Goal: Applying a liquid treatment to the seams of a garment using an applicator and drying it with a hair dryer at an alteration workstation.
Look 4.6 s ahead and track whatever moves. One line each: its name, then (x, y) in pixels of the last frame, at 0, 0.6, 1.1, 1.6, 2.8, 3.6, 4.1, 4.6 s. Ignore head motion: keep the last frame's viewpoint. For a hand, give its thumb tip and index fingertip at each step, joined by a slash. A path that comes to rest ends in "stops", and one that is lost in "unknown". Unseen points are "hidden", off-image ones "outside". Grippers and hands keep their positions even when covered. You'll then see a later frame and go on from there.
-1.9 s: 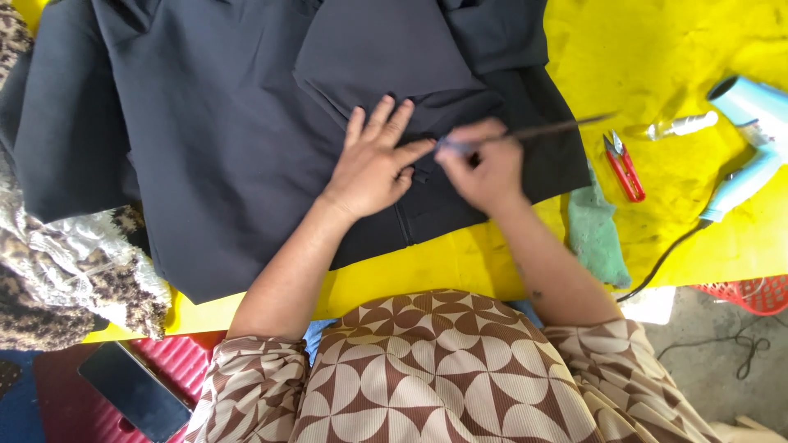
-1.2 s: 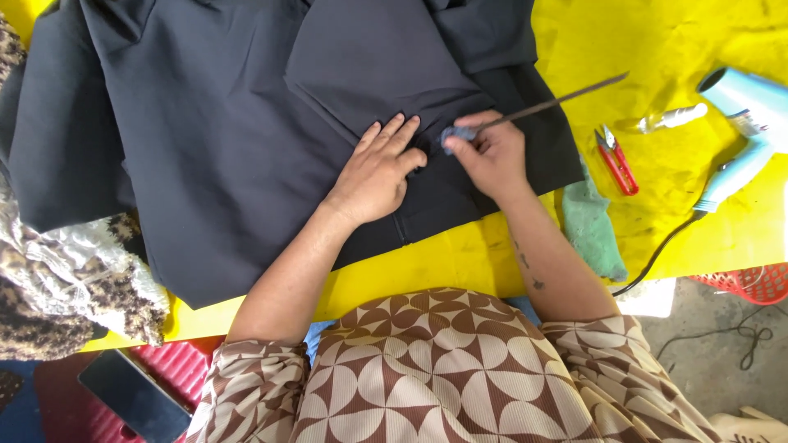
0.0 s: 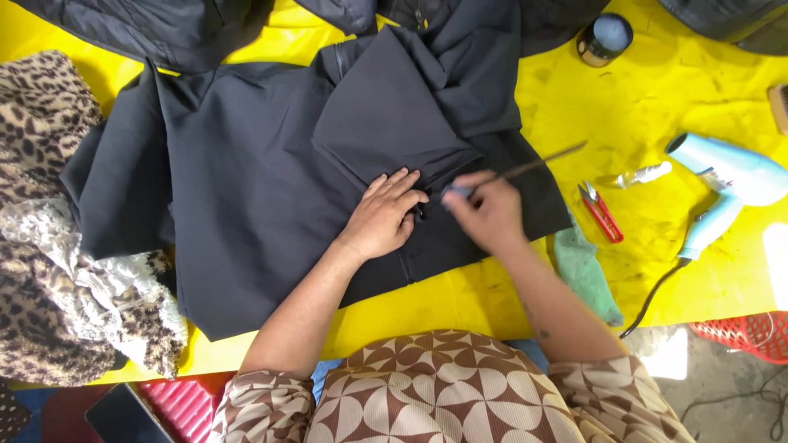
long applicator stick with blue cloth tip: (512, 172) (481, 198) (477, 190) (481, 187) (498, 156) (492, 168) (495, 166) (459, 175)
left hand: (408, 218)/(424, 203) (410, 218)/(424, 206) (410, 219)/(422, 208) (412, 219)/(423, 203) (410, 220)/(419, 213) (419, 227)/(415, 215) (424, 221)/(413, 217) (416, 216)/(406, 193)
right hand: (447, 197)/(469, 208) (427, 221)/(435, 210) (426, 218)/(433, 206) (430, 211)/(438, 199) (449, 184)/(457, 170) (448, 184)/(457, 174) (448, 190)/(456, 178) (416, 191)/(420, 181)

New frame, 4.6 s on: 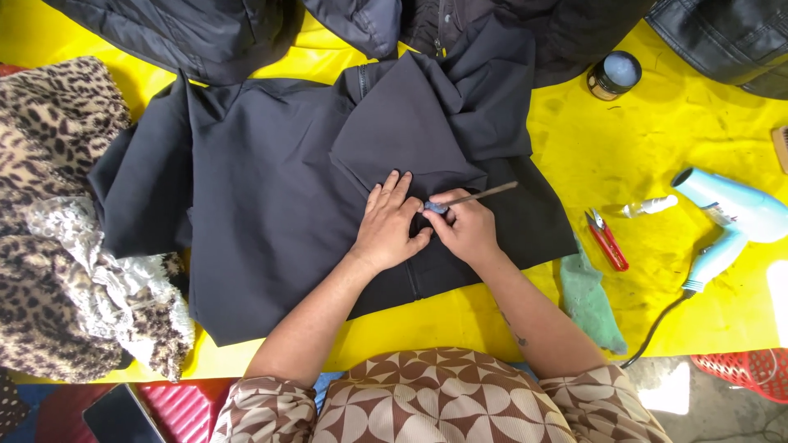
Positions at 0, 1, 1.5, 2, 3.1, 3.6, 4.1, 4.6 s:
long applicator stick with blue cloth tip: (470, 197) (481, 199) (475, 192) (475, 201) (476, 194) (479, 196) (493, 199) (500, 191)
left hand: (427, 234)/(418, 211) (430, 251)/(423, 219) (429, 254)/(426, 220) (429, 253)/(428, 219) (431, 257)/(429, 221) (431, 257)/(428, 222) (433, 259)/(428, 223) (433, 246)/(430, 218)
right hand: (429, 210)/(433, 200) (428, 224)/(434, 212) (426, 231)/(426, 217) (427, 234)/(427, 223) (432, 243)/(431, 233) (434, 241)/(433, 234) (435, 229)/(437, 217) (436, 210)/(443, 200)

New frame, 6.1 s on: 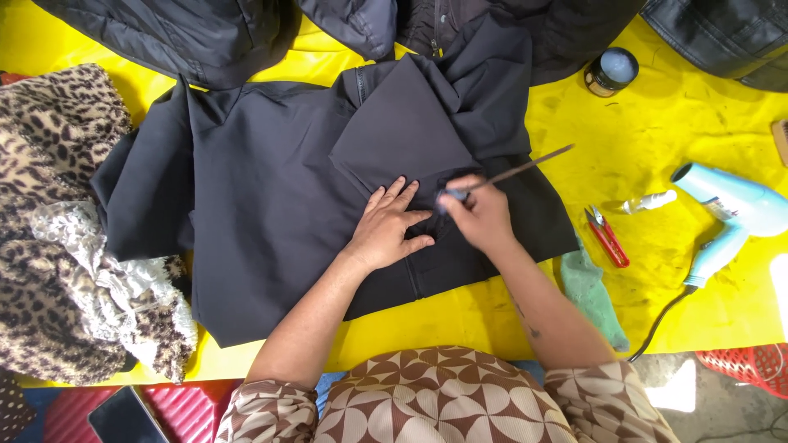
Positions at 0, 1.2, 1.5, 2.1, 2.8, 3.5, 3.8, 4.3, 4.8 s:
long applicator stick with blue cloth tip: (505, 175) (464, 189) (495, 173) (466, 193) (488, 186) (468, 193) (475, 186) stops
left hand: (432, 243)/(429, 216) (430, 240)/(423, 206) (432, 244)/(427, 189) (429, 243)/(428, 195) (434, 251)/(427, 221) stops
right hand: (442, 197)/(448, 185) (420, 217)/(424, 204) (434, 201)/(436, 190) (415, 230)/(418, 212) (433, 224)/(432, 210) (430, 202)/(431, 191) (424, 213)/(430, 200) (426, 211)/(431, 197) (430, 204)/(437, 193)

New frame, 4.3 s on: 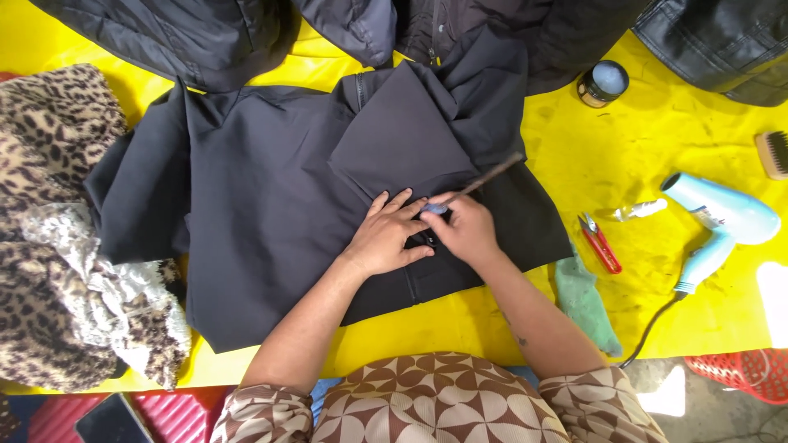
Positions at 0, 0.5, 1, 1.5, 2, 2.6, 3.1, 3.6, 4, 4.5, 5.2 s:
long applicator stick with blue cloth tip: (472, 187) (478, 187) (527, 171) (544, 182) (520, 197) (622, 186) (598, 169) (621, 184) (595, 190) stops
light blue hair dryer: (723, 218) (723, 218) (723, 218) (723, 218) (723, 218) (723, 218) (723, 218) (723, 218) (723, 218) (724, 214) (667, 206)
black zip jacket: (330, 199) (332, 198) (330, 190) (334, 188) (334, 189) (338, 189) (334, 194) (340, 191) (384, 190) (388, 188) (341, 205)
left hand: (431, 253)/(429, 227) (429, 254)/(430, 224) (433, 251)/(434, 224) (440, 249)/(429, 227) (431, 247)/(429, 233) (427, 239)/(417, 238) (279, 209)/(250, 187) (285, 243)/(269, 221) (425, 240)/(428, 232) (451, 235)/(458, 224) (446, 227)/(465, 209)
right hand: (425, 216)/(430, 202) (428, 209)/(435, 198) (465, 190)/(473, 177) (472, 192)/(478, 182) (445, 220)/(451, 210) (543, 193)/(549, 205) (533, 202)/(539, 217) (557, 202)/(570, 196) (641, 232)/(669, 222) (698, 235)/(727, 243) (629, 261)/(639, 257)

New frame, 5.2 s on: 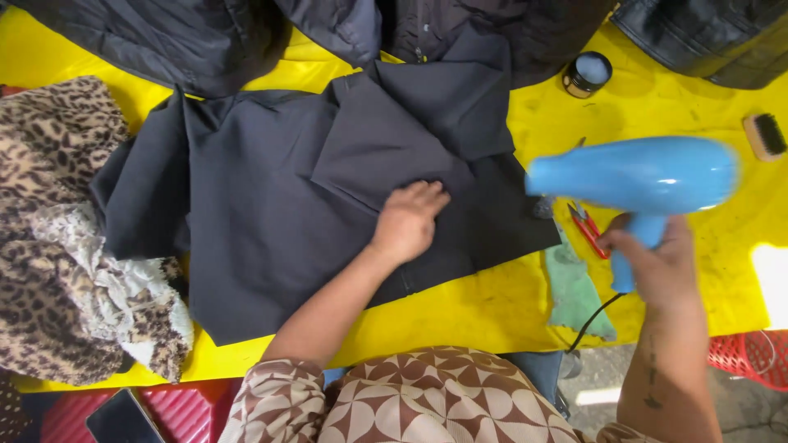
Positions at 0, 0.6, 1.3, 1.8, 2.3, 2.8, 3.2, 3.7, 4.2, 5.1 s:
light blue hair dryer: (638, 182) (498, 206) (516, 194) (513, 208) (547, 182) (533, 196) (556, 182) (533, 199) (547, 180) (517, 200)
left hand: (430, 215)/(448, 197) (453, 242)/(449, 206) (439, 230)/(444, 206) (432, 224)/(435, 210) (427, 210)/(431, 210) (422, 204)/(425, 203) (430, 210)/(434, 203) (416, 196)/(419, 189) stops
right hand: (606, 238)/(615, 234) (501, 236)/(523, 214) (510, 226)/(536, 206) (506, 237)/(531, 216) (539, 217)/(568, 198) (526, 227)/(553, 209) (545, 217)/(577, 194) (530, 237)/(551, 211) (539, 215)/(572, 189) (515, 234)/(545, 218)

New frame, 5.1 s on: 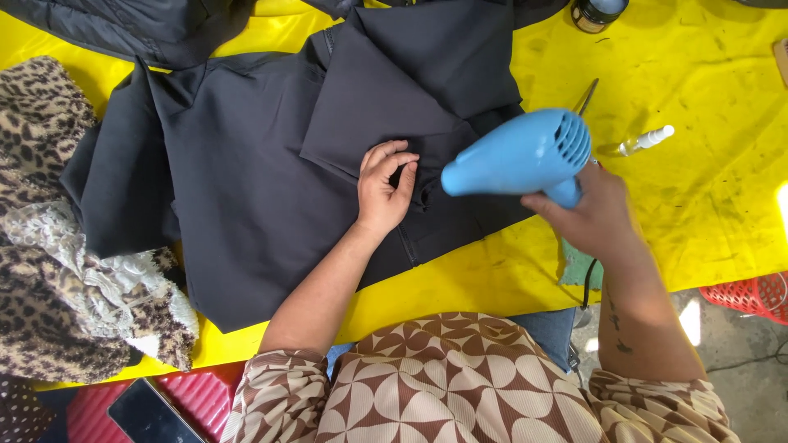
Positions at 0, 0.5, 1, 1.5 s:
light blue hair dryer: (527, 158) (543, 151) (544, 144) (541, 165)
right hand: (526, 197)/(559, 176) (538, 194)/(569, 165) (537, 188)/(574, 160) (538, 211)/(561, 201)

